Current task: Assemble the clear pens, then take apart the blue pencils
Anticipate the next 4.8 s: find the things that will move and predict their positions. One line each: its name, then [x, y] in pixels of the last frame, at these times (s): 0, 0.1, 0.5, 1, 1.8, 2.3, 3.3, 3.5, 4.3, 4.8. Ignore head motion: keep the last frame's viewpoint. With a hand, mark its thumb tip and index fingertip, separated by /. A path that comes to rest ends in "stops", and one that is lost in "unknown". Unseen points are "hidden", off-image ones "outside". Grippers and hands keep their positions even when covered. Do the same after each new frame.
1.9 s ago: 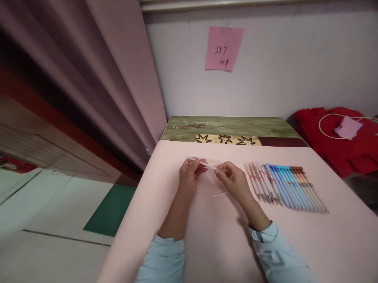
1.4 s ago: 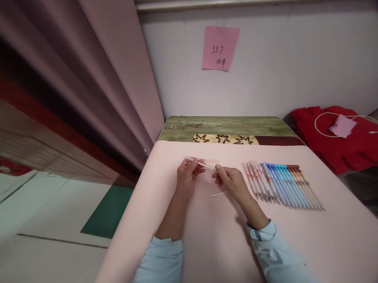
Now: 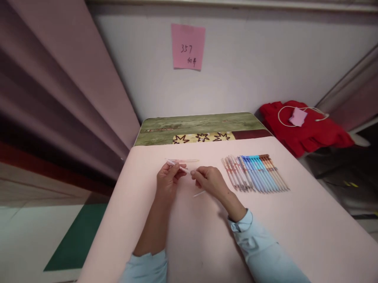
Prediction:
clear pen with pink print: [182, 168] [182, 167] [198, 165] hidden hidden hidden hidden hidden hidden hidden
clear pinkish pen barrel: [185, 161] [185, 161] [185, 161] [185, 161] [187, 167] [187, 166] [224, 149] [218, 151] [209, 155] [207, 157]
thin white pen refill: [200, 193] [200, 193] [200, 193] [200, 193] [200, 193] [200, 193] [192, 168] [185, 163] [195, 167] [196, 169]
left hand: [180, 164]/[179, 163] [181, 163]/[179, 163] [185, 164]/[184, 163] [178, 165]/[173, 160] [179, 171]/[182, 168] [180, 169]/[181, 169] [192, 178]/[190, 180] [185, 172]/[183, 173] [189, 175]/[188, 177] [190, 176]/[189, 177]
right hand: [192, 171]/[193, 181] [190, 173]/[193, 175] [204, 170]/[205, 172] [248, 169]/[253, 175] [216, 168]/[219, 171] [200, 171]/[193, 163] [225, 148]/[223, 145] [220, 153]/[220, 150] [211, 152]/[211, 157] [208, 154]/[209, 159]

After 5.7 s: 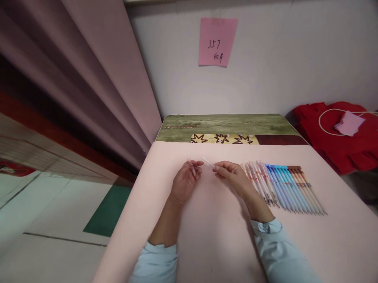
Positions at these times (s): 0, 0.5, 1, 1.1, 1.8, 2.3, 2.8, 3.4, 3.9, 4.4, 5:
clear pinkish pen barrel: [192, 167] [193, 168] [188, 165] [188, 165] [192, 165] [191, 166] [197, 166] stops
thin white pen refill: [210, 164] [209, 170] [201, 175] [203, 173] [213, 163] [211, 169] [210, 168] hidden hidden hidden hidden
left hand: [192, 162]/[197, 164] [200, 168]/[200, 158] [188, 163]/[187, 163] [189, 162]/[187, 162] [197, 167]/[194, 168] stops
right hand: [215, 168]/[213, 169] [210, 170]/[209, 176] [207, 181]/[208, 183] [208, 178]/[210, 180] [219, 166]/[217, 164] [216, 170]/[214, 169] [210, 170]/[215, 168] [214, 163]/[215, 176] [209, 170]/[213, 171] [211, 168]/[212, 175] [209, 171]/[213, 175]

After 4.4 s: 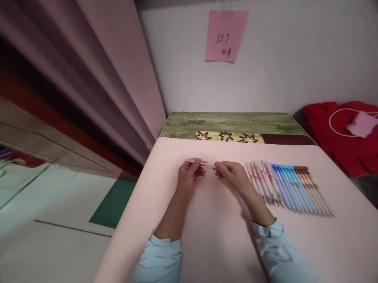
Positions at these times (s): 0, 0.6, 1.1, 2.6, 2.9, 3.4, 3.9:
clear pinkish pen barrel: [203, 163] [202, 164] [198, 168] [202, 171] [205, 169] [232, 207] [281, 195]
small clear pen tip cone: hidden hidden [237, 159] [218, 135] [217, 169] [242, 224] hidden
left hand: [200, 161]/[200, 161] [201, 161]/[200, 162] [196, 158]/[197, 160] [199, 160]/[200, 164] [204, 163]/[203, 165] [233, 196]/[230, 200] [248, 236]/[244, 227]
right hand: [215, 164]/[216, 172] [213, 168]/[217, 172] [237, 160]/[237, 163] [219, 133]/[220, 137] [218, 175]/[220, 169] [241, 223]/[239, 226] [291, 204]/[283, 206]

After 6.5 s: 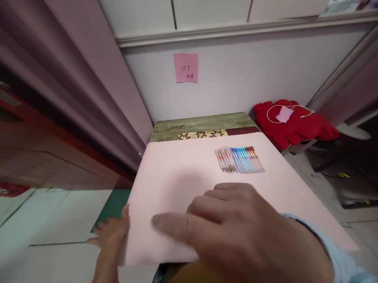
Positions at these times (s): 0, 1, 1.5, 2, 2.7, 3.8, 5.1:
bunch of clear patterned pens: [225, 159] [225, 159] [225, 159] [225, 159] [221, 155] [202, 182] [207, 183]
left hand: [124, 205]/[109, 212] [199, 157]/[198, 132] [196, 177]/[198, 168] [191, 192]/[193, 192] [191, 192]/[193, 192] [191, 193]/[189, 185] [188, 182]/[186, 173]
right hand: [190, 259]/[166, 247] [228, 154]/[228, 129] [241, 156]/[243, 150] [229, 160]/[236, 158] [219, 162]/[232, 157] [211, 188]/[205, 169] [219, 173]/[217, 172]

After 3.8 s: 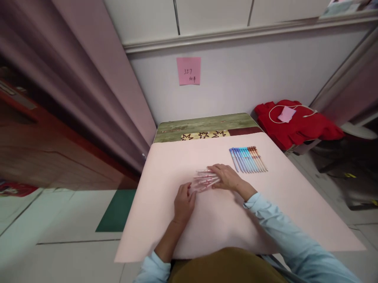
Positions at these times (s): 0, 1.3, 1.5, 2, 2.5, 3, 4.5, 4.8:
clear pen with white refill: hidden [210, 171] [209, 171] [208, 169] [205, 164] [206, 161] stops
left hand: [194, 191]/[192, 184] [191, 181]/[189, 172] [196, 182]/[197, 175] [193, 165]/[193, 161] [201, 167]/[201, 162] [200, 163]/[199, 162] [197, 160]/[197, 163] [197, 161]/[197, 163]
right hand: [214, 187]/[208, 168] [222, 172]/[220, 171] [223, 173]/[219, 171] [218, 169]/[216, 168] [214, 164]/[212, 164] [215, 162]/[214, 162] [216, 159]/[215, 162] [214, 162]/[216, 160]

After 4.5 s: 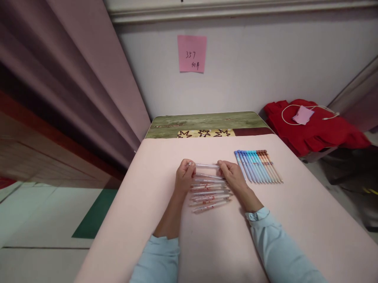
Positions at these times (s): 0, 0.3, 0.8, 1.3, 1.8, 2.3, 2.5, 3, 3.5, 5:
left hand: [194, 164]/[194, 167] [195, 165]/[194, 167] [194, 165]/[195, 164] [193, 165]/[196, 166] [193, 166]/[197, 166] [195, 165]/[197, 163] [195, 167]/[197, 163] [194, 165]/[193, 160] [198, 175]/[200, 172] [199, 170]/[199, 174]
right hand: [218, 164]/[217, 167] [216, 168]/[218, 165] [217, 168]/[213, 170] [216, 170]/[213, 166] [217, 169]/[215, 168] [217, 167]/[214, 164] [219, 166]/[214, 163] [220, 166]/[219, 159] [218, 177]/[219, 178] [221, 166]/[223, 173]

